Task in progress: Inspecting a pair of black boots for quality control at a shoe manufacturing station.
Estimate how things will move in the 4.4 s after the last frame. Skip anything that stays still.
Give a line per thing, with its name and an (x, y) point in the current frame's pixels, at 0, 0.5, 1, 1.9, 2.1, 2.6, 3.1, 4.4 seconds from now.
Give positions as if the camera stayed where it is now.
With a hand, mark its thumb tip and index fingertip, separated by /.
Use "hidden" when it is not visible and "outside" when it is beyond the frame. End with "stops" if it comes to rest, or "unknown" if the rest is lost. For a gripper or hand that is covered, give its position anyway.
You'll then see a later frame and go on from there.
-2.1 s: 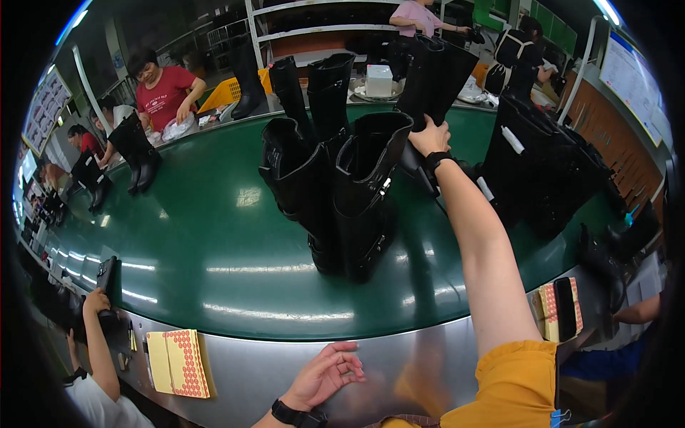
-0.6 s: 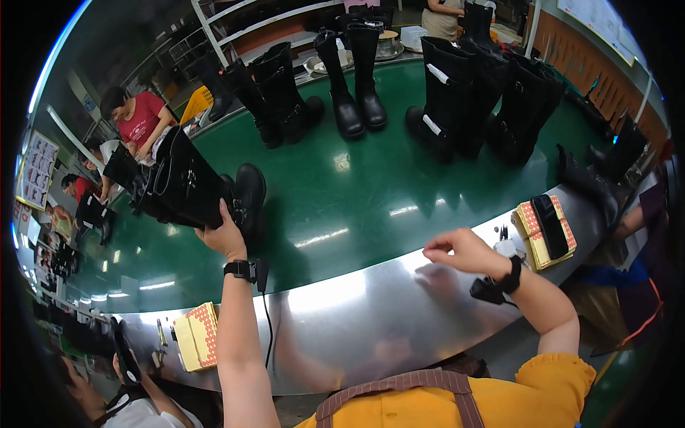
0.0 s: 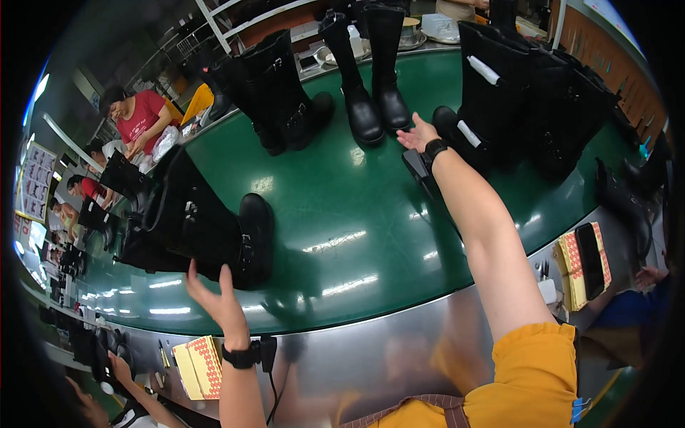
tall black boot with ankle strap: (387, 66) (404, 100) (383, 357) outside outside outside outside (344, 85)
left hand: (223, 270)/(195, 264) (311, 304)/(312, 288) (364, 325)/(416, 315) (358, 352)/(409, 346) (366, 353)/(406, 339) (373, 346)/(438, 336) (367, 342)/(429, 330) (281, 330)/(287, 319)
right hand: (412, 113)/(408, 126) (414, 163)/(414, 181) (431, 368)/(443, 369) (433, 412)/(442, 380) (425, 410)/(450, 348) (478, 390)/(478, 346) (488, 347)/(469, 322) (373, 122)/(391, 108)

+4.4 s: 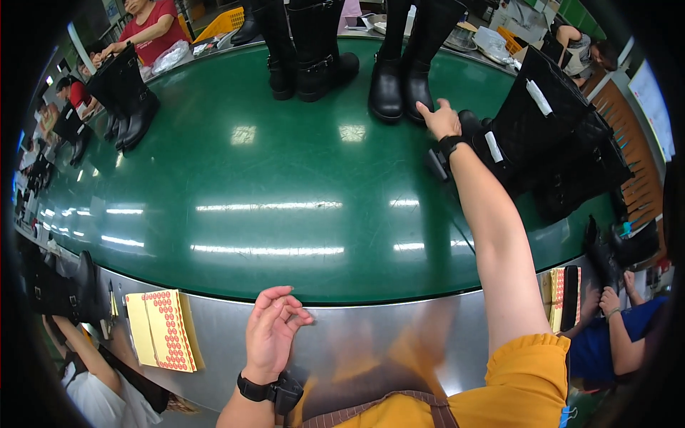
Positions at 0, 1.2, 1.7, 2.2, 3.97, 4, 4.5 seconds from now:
tall black boot with ankle strap: (423, 56) (441, 59) stops
quilted black boot with paper-wrapped buckles: (519, 123) (519, 123) (519, 123) (509, 124) (419, 361) (416, 362) (412, 363)
quilted black boot with paper-wrapped buckles: (557, 144) (557, 144) (557, 144) (548, 141) (501, 280) (501, 279) (507, 276)
left hand: (278, 301)/(285, 288) (290, 295)/(295, 286) (289, 289)/(294, 280) (296, 291)/(301, 278) outside/(532, 417) outside/(525, 424) outside/(452, 427)
right hand: (419, 103)/(438, 97) (457, 268)/(458, 248) (560, 104)/(569, 94) (563, 108)/(573, 108) (443, 375)/(460, 350) (443, 375)/(459, 351) (446, 370)/(461, 351)

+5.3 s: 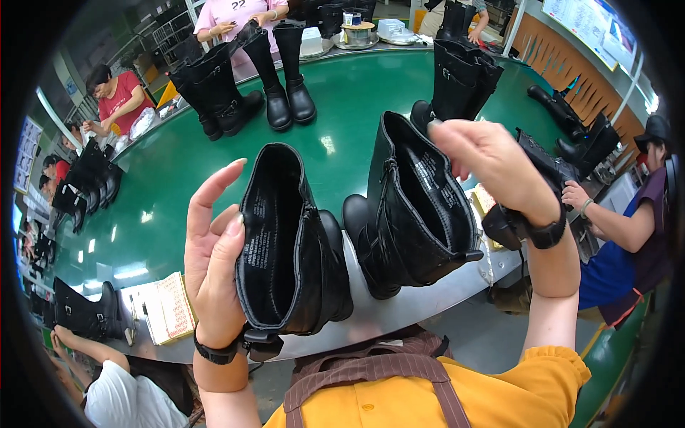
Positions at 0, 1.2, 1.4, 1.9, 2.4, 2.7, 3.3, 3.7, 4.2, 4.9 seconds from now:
quilted black boot with paper-wrapped buckles: (294, 246) (301, 216) (246, 254) (254, 271) (249, 277) (243, 279) (256, 277) (238, 296) (273, 284) (231, 298)
quilted black boot with paper-wrapped buckles: (412, 209) (421, 193) (435, 205) (415, 245) (411, 246) (415, 244) (410, 240) (453, 253) (426, 248) (312, 296)
left hand: (241, 223)/(235, 163) (357, 305)/(333, 283) (328, 304)/(315, 284) (294, 304)/(305, 276) (283, 312)/(304, 286) (284, 315)/(304, 288) (291, 318)/(309, 290) (277, 359)/(277, 313) (318, 286)/(311, 263) (333, 291)/(284, 251)
right hand: (443, 132)/(455, 166) (368, 288)/(384, 258) (379, 282)/(385, 259) (394, 280)/(362, 271) (381, 290)/(359, 272) (372, 300)/(365, 273) (388, 298)/(364, 279) (434, 322)/(419, 273) (353, 271)/(353, 250) (392, 208)/(355, 212)

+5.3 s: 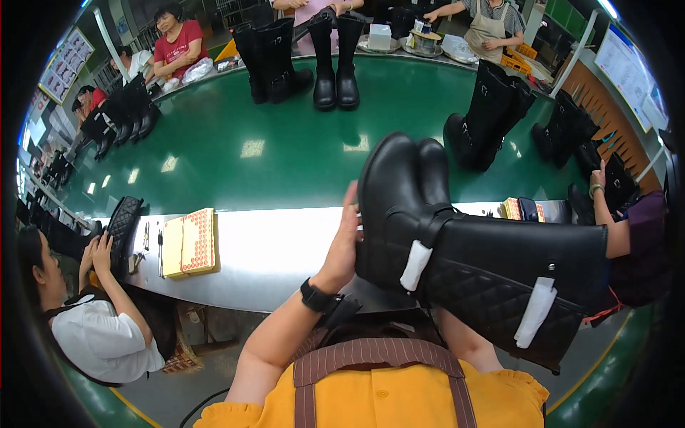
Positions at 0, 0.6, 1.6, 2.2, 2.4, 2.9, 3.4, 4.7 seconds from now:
quilted black boot with paper-wrapped buckles: (433, 177) (346, 141) (331, 146) (332, 130) (333, 133) (438, 159) (398, 139) (410, 63)
quilted black boot with paper-wrapped buckles: (482, 257) (416, 144) (416, 143) (424, 138) (426, 140) (452, 212) (445, 156) (383, 64)
left hand: (354, 217)/(361, 200) (312, 208)/(345, 195) (299, 214)/(322, 204) (308, 221)/(308, 206) (308, 221)/(319, 206) (355, 230)/(377, 224) (343, 214)/(370, 218) (306, 212)/(318, 213)
right hand: (448, 206)/(414, 201) (449, 220)/(419, 208) (449, 216)/(426, 209) (445, 228)/(424, 216) (444, 233)/(422, 217) (438, 284)/(430, 233) (411, 225)/(409, 183) (375, 111)/(397, 97)

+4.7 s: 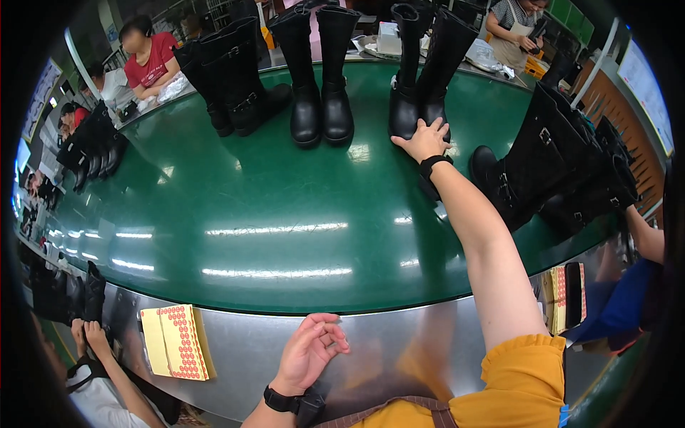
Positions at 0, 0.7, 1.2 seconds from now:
quilted black boot with paper-wrapped buckles: (442, 77) (438, 76) (443, 36)
quilted black boot with paper-wrapped buckles: (407, 77) (404, 73) (402, 171)
left hand: (317, 323)/(333, 319) (325, 325)/(337, 319) (308, 310)/(326, 290)
right hand: (396, 142)/(423, 122) (388, 139)/(422, 113) (433, 291)/(438, 235)

